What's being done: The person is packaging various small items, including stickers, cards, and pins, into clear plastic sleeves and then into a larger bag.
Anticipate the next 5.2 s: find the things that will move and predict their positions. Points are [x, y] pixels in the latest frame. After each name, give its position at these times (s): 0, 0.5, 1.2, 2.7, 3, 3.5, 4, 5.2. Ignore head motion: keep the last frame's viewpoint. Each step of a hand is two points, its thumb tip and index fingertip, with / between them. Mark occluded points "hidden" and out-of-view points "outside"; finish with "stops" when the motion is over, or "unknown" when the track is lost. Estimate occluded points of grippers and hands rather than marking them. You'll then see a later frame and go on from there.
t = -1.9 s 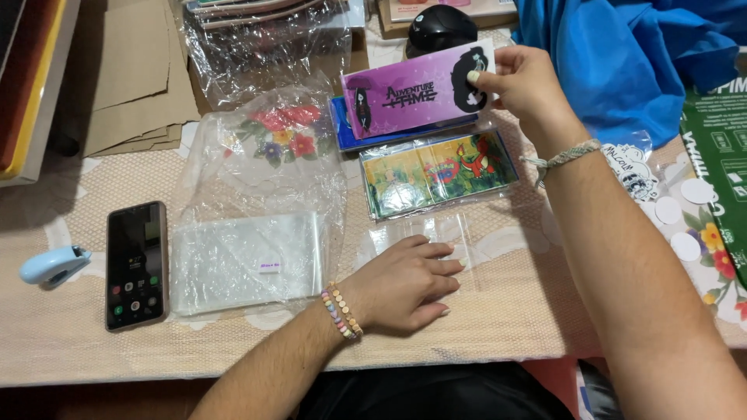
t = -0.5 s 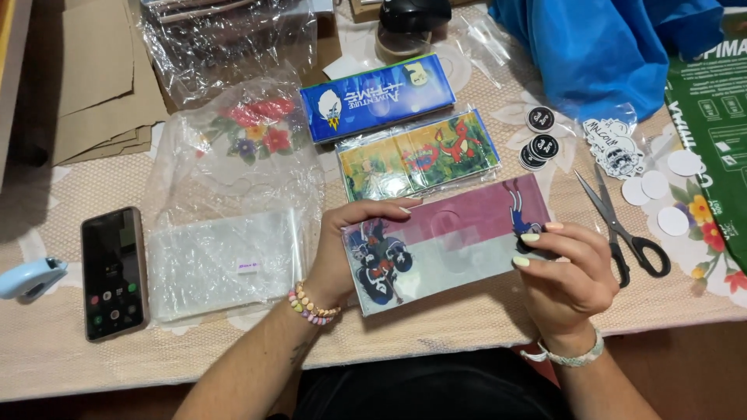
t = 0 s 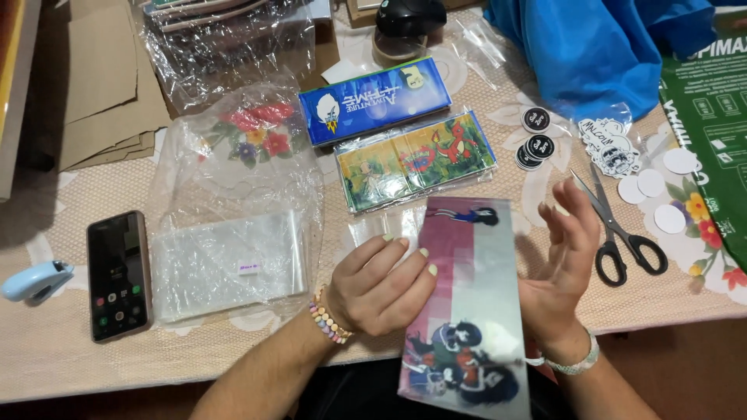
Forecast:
purple Adventure Time card: [469, 306] [661, 196] [546, 332] [566, 271] [586, 253] [609, 238] [662, 236] [657, 313]
clear plastic sleeve: [385, 228] [413, 245] [419, 245] [412, 234] [415, 207] [408, 189] [430, 185] [487, 211]
left hand: [422, 281]/[432, 272] [398, 249]/[388, 225] [403, 268]/[381, 227] [310, 245]/[310, 237] [275, 202]/[283, 188] [249, 164]/[248, 149] [250, 162]/[248, 158] [249, 205]/[233, 204]
right hand: [492, 255]/[556, 215] [716, 200]/[723, 179] [511, 259]/[487, 217] [523, 223]/[516, 230] [549, 203]/[551, 216] [587, 185]/[576, 186] [603, 184]/[594, 186] [709, 242]/[695, 246]

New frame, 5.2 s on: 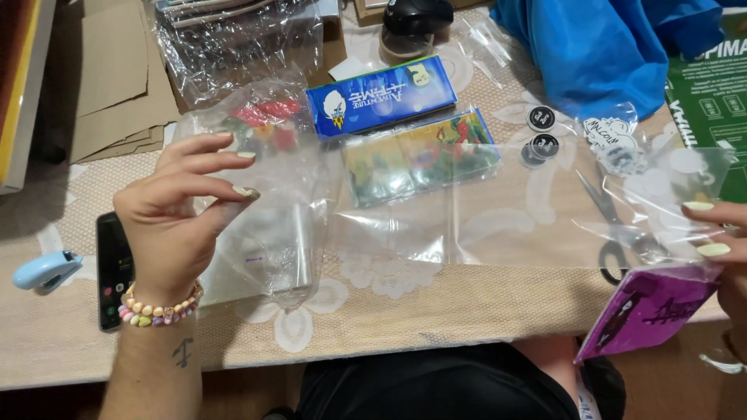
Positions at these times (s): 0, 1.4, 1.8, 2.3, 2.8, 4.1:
purple Adventure Time card: [659, 310] [578, 266] [576, 261] [639, 174] [586, 73] [567, 112]
clear plastic sleeve: [490, 208] [434, 233] [424, 225] [434, 223] [434, 218] [441, 217]
left hand: [257, 194]/[242, 192] [412, 249]/[417, 233] [521, 249]/[524, 226] [457, 194]/[468, 183] [467, 208]/[461, 197] [456, 209]/[457, 194]
right hand: [712, 240]/[699, 243] [539, 219]/[529, 206] [549, 217]/[527, 213] [666, 159]/[663, 154] [612, 58]/[608, 49] [574, 109]/[589, 65]

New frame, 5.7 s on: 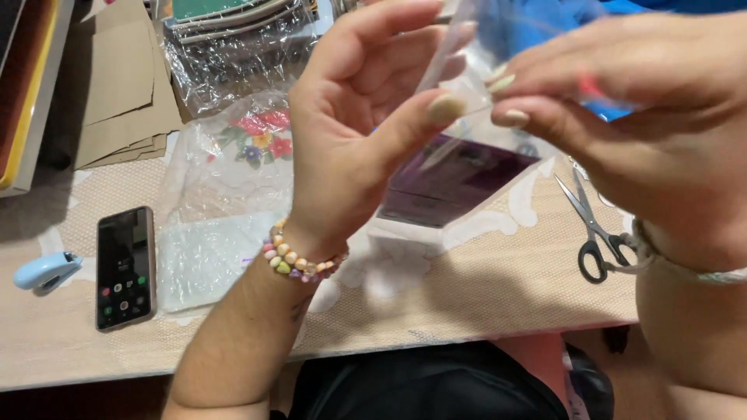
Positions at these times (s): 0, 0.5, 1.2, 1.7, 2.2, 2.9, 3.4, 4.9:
purple Adventure Time card: [449, 177] [461, 183] [476, 190] [485, 211] [437, 240] [430, 228] [428, 224] [417, 224]
clear plastic sleeve: [479, 134] [482, 149] [487, 167] [485, 208] [437, 238] [430, 226] [428, 222] [415, 220]
left hand: [458, 100]/[432, 22] [391, 161]/[404, 93] [450, 146]/[434, 123] [460, 146]/[452, 142] [372, 211]/[378, 205] [366, 234]/[348, 192] [359, 227]/[335, 181] [423, 256]/[433, 244]

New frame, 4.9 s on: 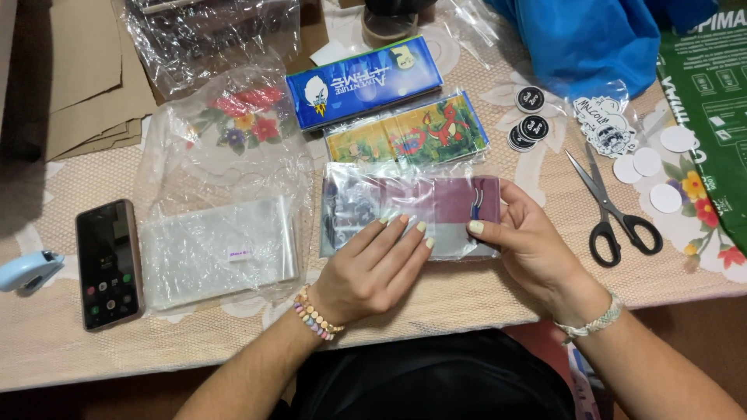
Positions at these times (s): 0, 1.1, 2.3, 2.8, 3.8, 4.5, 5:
purple Adventure Time card: [413, 217] [460, 208] [432, 215] [426, 217] [417, 228] stops
clear plastic sleeve: [411, 212] [462, 208] [432, 215] [426, 217] [415, 233] stops
round black sticker: [533, 127] [533, 127] [533, 127] [537, 126] [544, 124] [519, 107] [405, 166]
left hand: [419, 256]/[431, 241] [358, 214]/[421, 204] [364, 218]/[362, 189] [381, 226]/[367, 183] [434, 190]/[442, 177] [431, 187]/[431, 160] [411, 173]/[411, 155]
right hand: [469, 226]/[474, 179] [474, 269]/[462, 261] [414, 247]/[406, 239] [523, 128]/[525, 110] [544, 120]/[550, 114] [521, 107]/[533, 96] [420, 164]/[419, 146]

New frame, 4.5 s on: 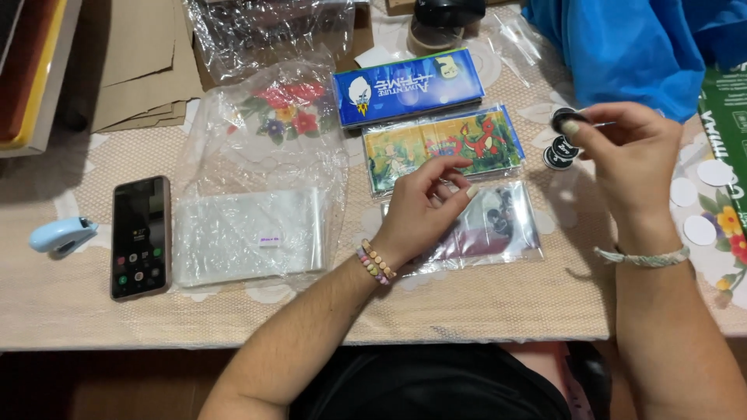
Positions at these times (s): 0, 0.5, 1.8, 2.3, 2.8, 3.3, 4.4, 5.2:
purple Adventure Time card: [465, 225] [465, 225] [465, 225] [465, 225] [465, 225] [465, 225] [480, 220] [461, 217]
clear plastic sleeve: [467, 228] [467, 228] [467, 228] [467, 228] [467, 228] [467, 228] [487, 218] [463, 215]
round black sticker: [567, 121] [451, 167] [451, 167] [454, 168] [450, 163] [445, 169] hidden [561, 153]
round white sticker backing: hidden hidden hidden hidden hidden [436, 165] [690, 171] [683, 168]
left hand: [471, 191]/[472, 165] [450, 176]/[452, 159] [458, 181]/[461, 155] [458, 185]/[458, 159] [453, 180]/[452, 155] [433, 166]/[434, 168] [451, 252]/[460, 225] [427, 270]/[434, 236]
right hand: [564, 123]/[578, 114] [460, 169]/[463, 150] [466, 158]/[455, 159] [469, 168]/[456, 163] [470, 166]/[456, 166] [463, 184]/[454, 188] [710, 171]/outside [531, 214]/[557, 167]

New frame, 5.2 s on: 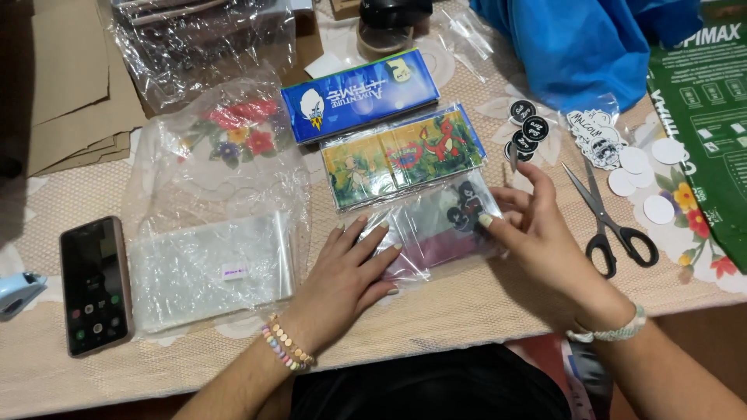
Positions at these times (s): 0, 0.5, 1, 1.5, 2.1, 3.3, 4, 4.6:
purple Adventure Time card: [423, 230] [427, 238] [403, 184] [425, 231] [420, 233] [424, 233] [419, 233] [416, 232]
clear plastic sleeve: [423, 230] [426, 239] [403, 181] [425, 229] [420, 233] [424, 235] [419, 236] [416, 233]
round black sticker: [514, 156] [525, 141] [541, 119] [507, 122] [512, 143] [483, 175] [467, 214] [465, 213]
left hand: [396, 286]/[400, 249] [403, 216]/[414, 174] [353, 204]/[343, 189] [391, 271]/[371, 244] [437, 258]/[449, 232] [446, 265]/[457, 229] [448, 265]/[461, 230] [449, 265]/[465, 230]
right hand: [494, 217]/[515, 165] [466, 205]/[451, 99] [488, 195]/[546, 136] [469, 207]/[509, 140] [479, 211]/[515, 146] [488, 192]/[495, 174] [476, 216]/[479, 170] [475, 211]/[478, 172]

